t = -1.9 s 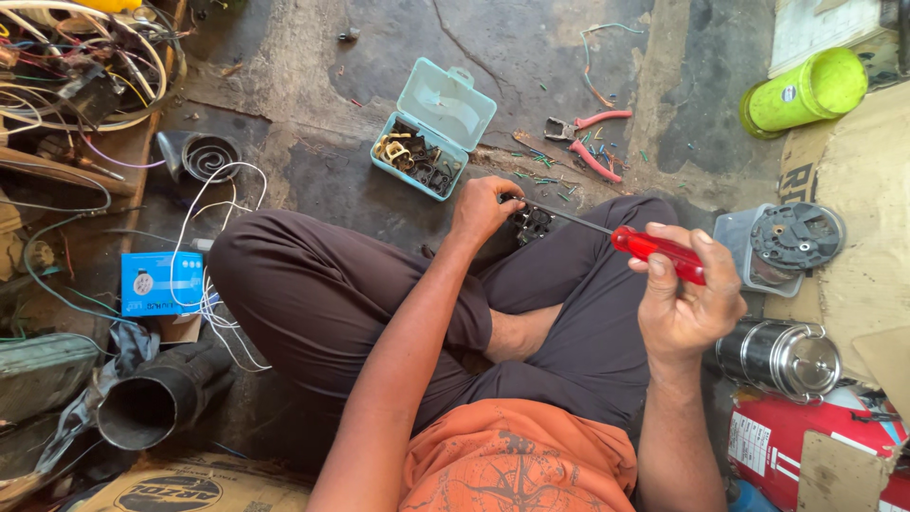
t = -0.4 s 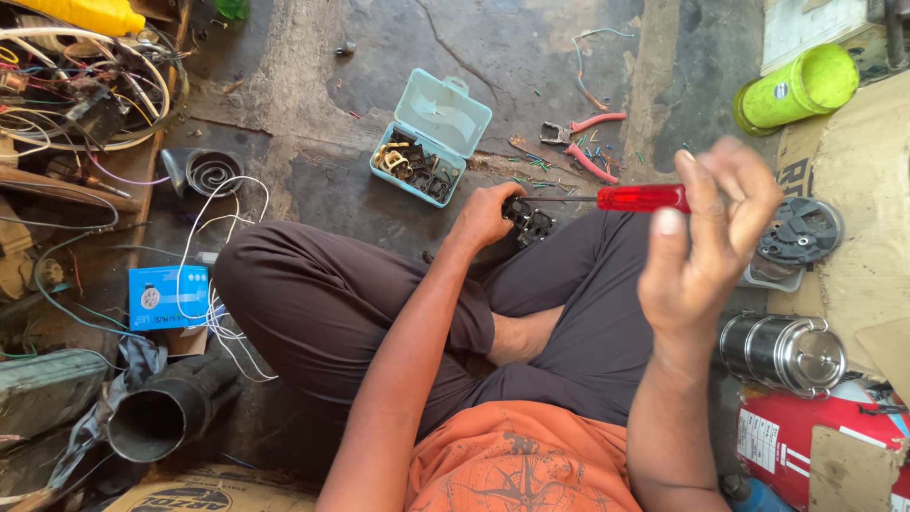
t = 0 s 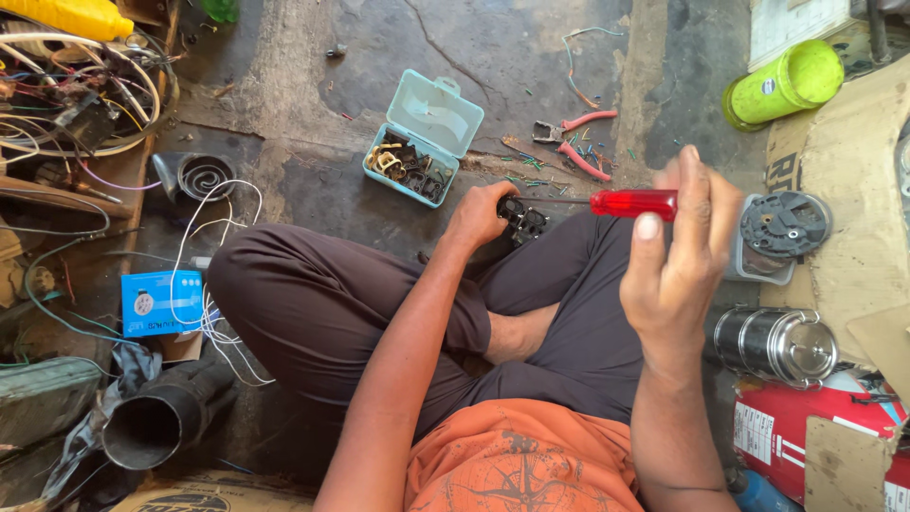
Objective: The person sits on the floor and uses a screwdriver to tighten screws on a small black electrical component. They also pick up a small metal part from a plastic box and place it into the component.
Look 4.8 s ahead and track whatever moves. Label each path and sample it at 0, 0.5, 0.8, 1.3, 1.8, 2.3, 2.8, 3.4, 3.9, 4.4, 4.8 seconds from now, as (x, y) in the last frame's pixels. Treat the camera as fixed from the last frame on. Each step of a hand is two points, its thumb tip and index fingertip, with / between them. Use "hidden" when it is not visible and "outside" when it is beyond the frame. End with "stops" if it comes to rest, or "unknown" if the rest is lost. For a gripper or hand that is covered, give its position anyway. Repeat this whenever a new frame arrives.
red-handled screwdriver: (599, 203) (590, 206) (591, 219) (580, 218) (586, 223) (600, 221) (598, 239) (596, 220) (583, 220) (600, 210) (595, 213)
right hand: (640, 209)/(663, 170) (626, 216)/(642, 183) (616, 213)/(637, 188) (589, 225)/(622, 191) (620, 230)/(633, 207) (626, 242)/(661, 236) (637, 269)/(636, 235) (638, 249)/(623, 222) (632, 254)/(612, 227) (617, 227)/(615, 193) (646, 241)/(621, 218)

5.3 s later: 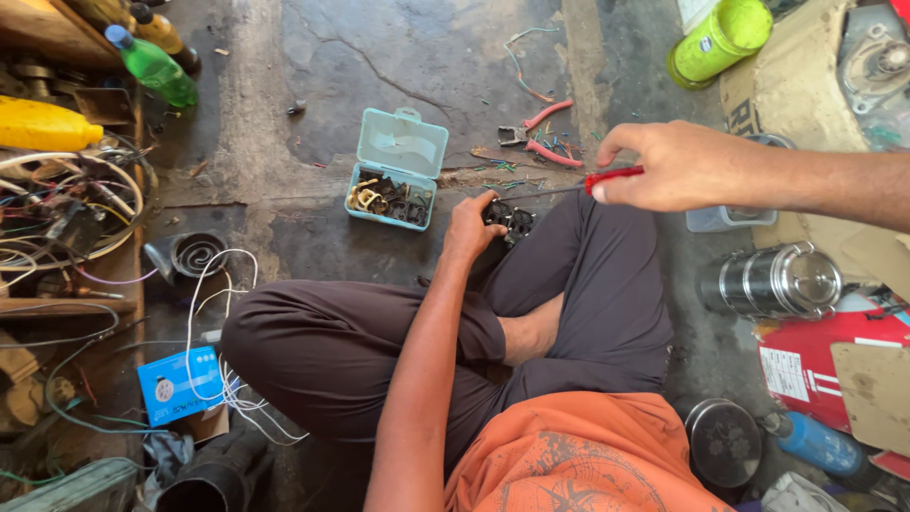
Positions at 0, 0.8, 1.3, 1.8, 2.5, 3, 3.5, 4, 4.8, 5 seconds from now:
red-handled screwdriver: (590, 185) (585, 184) (588, 177) (585, 188) (587, 193) (589, 190) (590, 199) (590, 195) (620, 232) (616, 230)
left hand: (504, 232)/(495, 193) (506, 231)/(497, 191) (506, 230)/(499, 190) (508, 230)/(500, 189) (508, 231)/(500, 191) (510, 230)/(501, 192) (508, 228)/(501, 190) (507, 228)/(500, 190) (507, 238)/(519, 215) (508, 238)/(519, 215)
right hand: (599, 202)/(599, 171) (615, 204)/(588, 181) (628, 185)/(605, 166) (647, 199)/(604, 186) (640, 204)/(612, 189) (653, 202)/(614, 174) (620, 214)/(612, 185) (625, 212)/(622, 188) (654, 259)/(622, 228) (653, 259)/(621, 228)

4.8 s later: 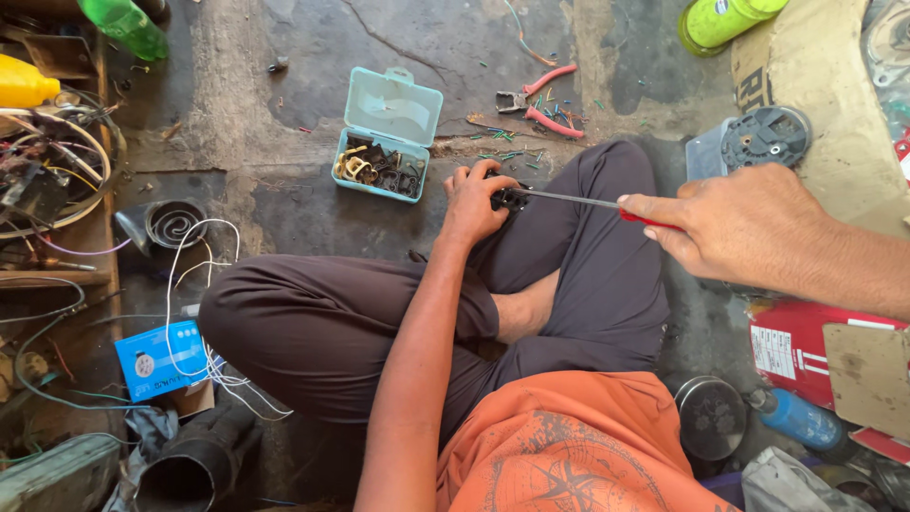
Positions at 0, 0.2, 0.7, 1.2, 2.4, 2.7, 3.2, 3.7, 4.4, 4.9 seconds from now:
red-handled screwdriver: (620, 208) (616, 206) (618, 204) (625, 206) (612, 200) (604, 199) (623, 152) (612, 137) (622, 140) (614, 134)
left hand: (502, 212)/(515, 188) (503, 212)/(516, 188) (507, 211)/(519, 188) (504, 208)/(518, 189) (501, 201)/(515, 186) (494, 201)/(508, 172) (500, 193)/(513, 163) stops
right hand: (654, 237)/(623, 204) (653, 236)/(622, 204) (653, 233)/(625, 200) (661, 231)/(632, 198) (657, 227)/(618, 198) (663, 222)/(632, 207) (659, 170)/(647, 144) (633, 143)/(643, 120) (655, 149)/(648, 111) (671, 141)/(643, 119)

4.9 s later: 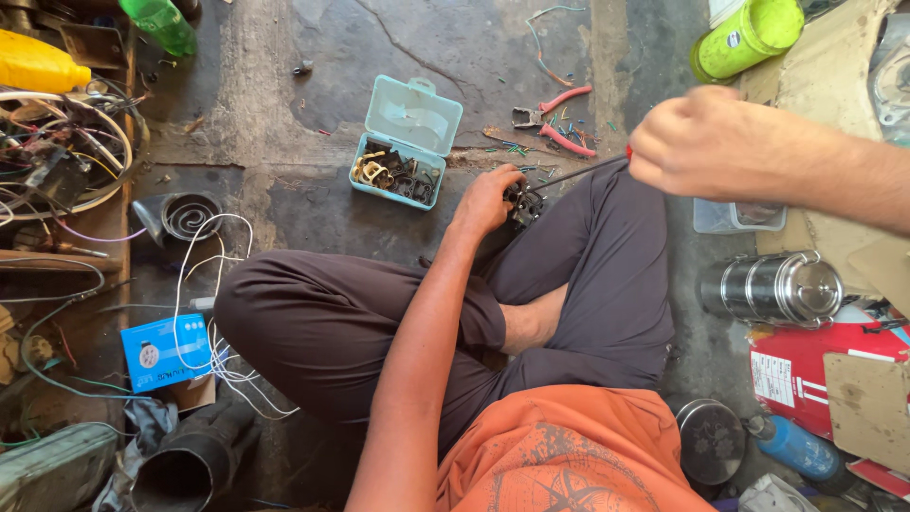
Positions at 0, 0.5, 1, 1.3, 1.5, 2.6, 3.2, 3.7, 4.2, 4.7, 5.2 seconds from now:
red-handled screwdriver: (626, 155) (627, 171) (645, 169) (627, 174) (613, 177) (629, 174) (632, 181) (619, 185) (630, 189) (628, 186) (624, 185)
right hand: (681, 166)/(655, 143) (693, 182)/(651, 162) (654, 160)/(686, 148) (694, 195)/(649, 175) (669, 188)/(630, 181) (661, 190)/(660, 159) (650, 193)/(659, 171) (666, 206)/(645, 192) (674, 211)/(655, 181) (675, 207)/(642, 187) (663, 211)/(650, 180)

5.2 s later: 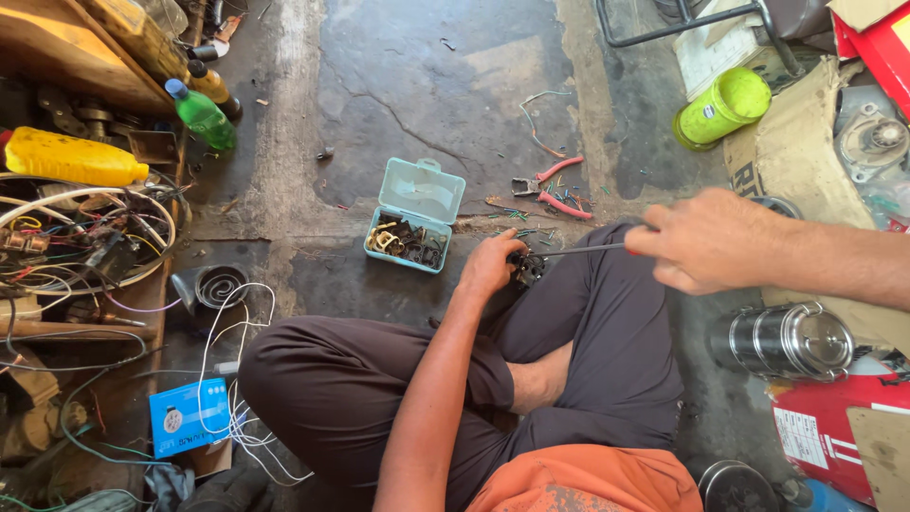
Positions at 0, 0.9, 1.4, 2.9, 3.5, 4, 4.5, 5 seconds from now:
right hand: (661, 268)/(646, 240) (654, 262)/(629, 244) (659, 257)/(636, 241) (662, 255)/(626, 241) (649, 242)/(635, 221) (659, 260)/(640, 247) (634, 240)/(650, 222) (665, 263)/(649, 255)

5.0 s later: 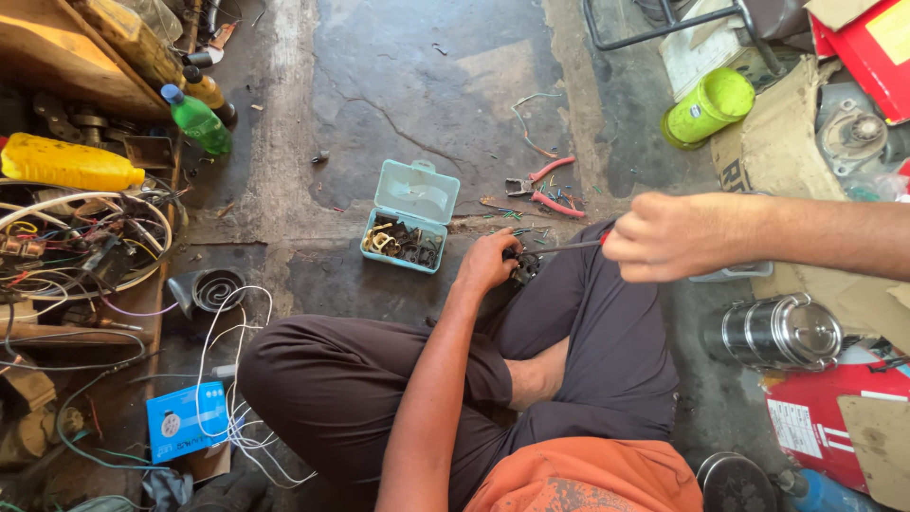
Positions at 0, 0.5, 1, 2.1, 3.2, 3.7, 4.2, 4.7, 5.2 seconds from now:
red-handled screwdriver: (601, 240) (614, 227) (595, 247) (605, 254) (607, 233) (627, 231) (607, 262) (598, 253) (601, 256)
right hand: (656, 257)/(641, 251) (626, 234)/(628, 216) (654, 269)/(639, 260) (614, 258)/(615, 245) (656, 239)/(631, 236) (648, 239)/(635, 214) (642, 289)/(616, 271) (616, 266)/(607, 245) (608, 256)/(612, 248)

